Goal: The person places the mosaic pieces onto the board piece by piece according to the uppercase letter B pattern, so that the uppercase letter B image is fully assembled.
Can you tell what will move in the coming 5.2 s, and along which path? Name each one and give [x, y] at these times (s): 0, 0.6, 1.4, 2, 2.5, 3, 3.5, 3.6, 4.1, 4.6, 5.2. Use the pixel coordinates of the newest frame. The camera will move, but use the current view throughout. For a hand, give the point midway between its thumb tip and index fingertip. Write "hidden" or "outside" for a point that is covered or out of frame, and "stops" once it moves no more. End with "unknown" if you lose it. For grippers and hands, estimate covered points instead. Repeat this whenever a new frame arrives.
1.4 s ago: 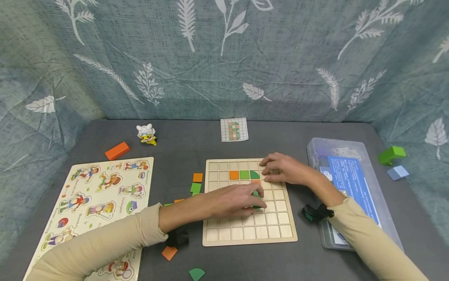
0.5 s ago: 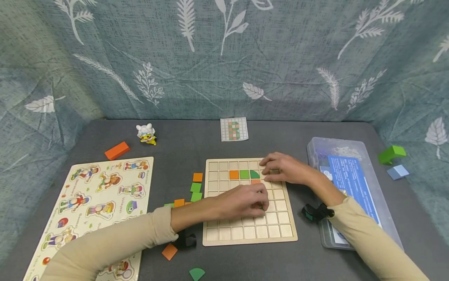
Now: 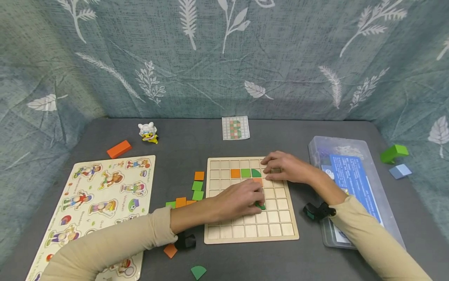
orange square tile: [199, 176] [199, 176] [199, 176] [201, 174] [202, 170] [199, 166] [236, 196] stops
left hand: [252, 208] [250, 209] [195, 169] [194, 169] [195, 173] [194, 169] [228, 197] [229, 197] [228, 196] [194, 192] [164, 210]

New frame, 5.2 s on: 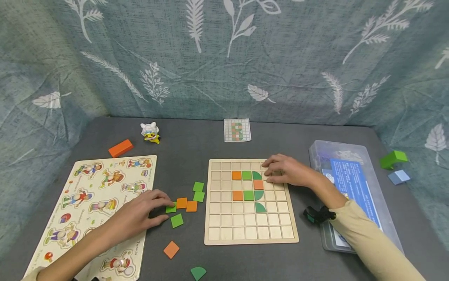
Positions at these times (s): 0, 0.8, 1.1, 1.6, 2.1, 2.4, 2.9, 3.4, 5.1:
light green square tile: [171, 208] [169, 204] [193, 191] [238, 185] stops
light green square tile: [177, 221] [177, 221] [177, 221] [177, 221] [177, 221] [177, 221] [177, 221] [177, 221] [238, 207]
left hand: [165, 210] [164, 204] [186, 192] [227, 189] [228, 188] [219, 188] [171, 212] [172, 220] [227, 208]

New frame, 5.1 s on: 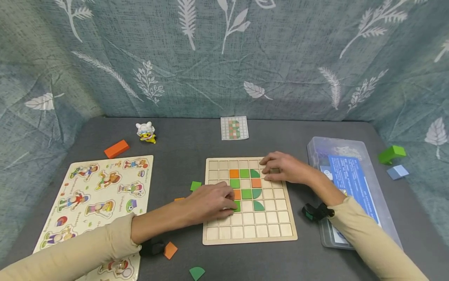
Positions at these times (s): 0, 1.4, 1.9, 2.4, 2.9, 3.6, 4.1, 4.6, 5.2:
orange square tile: [170, 251] [170, 250] [171, 248] [177, 245] [215, 213] [248, 206] stops
left hand: [224, 208] [164, 248] [163, 250] [167, 248] [206, 219] [239, 209] [237, 208] [194, 247] [189, 272]

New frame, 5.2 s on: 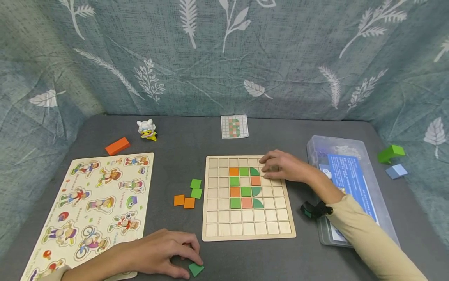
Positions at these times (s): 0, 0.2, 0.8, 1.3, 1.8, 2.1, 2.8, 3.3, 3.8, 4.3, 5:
dark green quarter-circle tile: [196, 269] [196, 269] [196, 269] [203, 260] [253, 225] [255, 220] [259, 225] [264, 226] [261, 225] stops
left hand: [188, 268] [189, 270] [195, 270] [203, 258] [246, 228] [248, 221] [249, 222] [257, 228] [250, 229] [242, 225] [164, 201]

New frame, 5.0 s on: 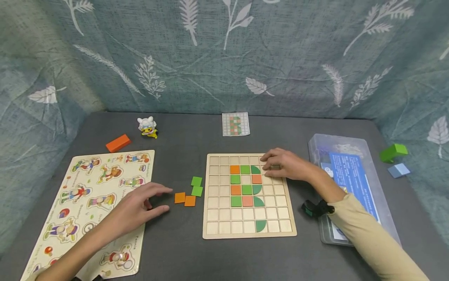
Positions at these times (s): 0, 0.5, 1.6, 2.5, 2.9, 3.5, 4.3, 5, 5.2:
orange square tile: [180, 197] [180, 198] [216, 207] [237, 213] stops
orange square tile: [190, 201] [190, 201] [190, 201] [190, 201] [190, 201] [190, 201] [190, 202] [223, 219] [245, 229]
left hand: [165, 199] [172, 200] [208, 208] [224, 212] [186, 167] [186, 183] [183, 205] [213, 221] [234, 231]

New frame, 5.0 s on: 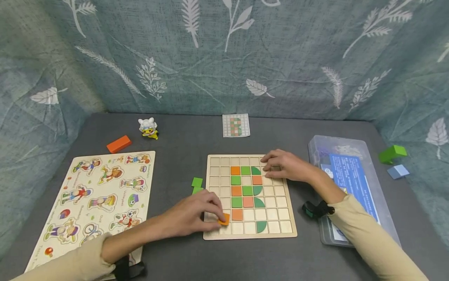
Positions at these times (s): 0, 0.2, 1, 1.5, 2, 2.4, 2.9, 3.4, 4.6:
orange square tile: [224, 219] [245, 230] [251, 228] stops
light green square tile: [197, 182] [197, 182] [197, 182] [197, 182] [197, 182] [196, 183] [207, 177] [260, 213] [261, 214]
left hand: [214, 222] [235, 232] [240, 230] [189, 172] [189, 182] [188, 183] [199, 181] [247, 214] [214, 195]

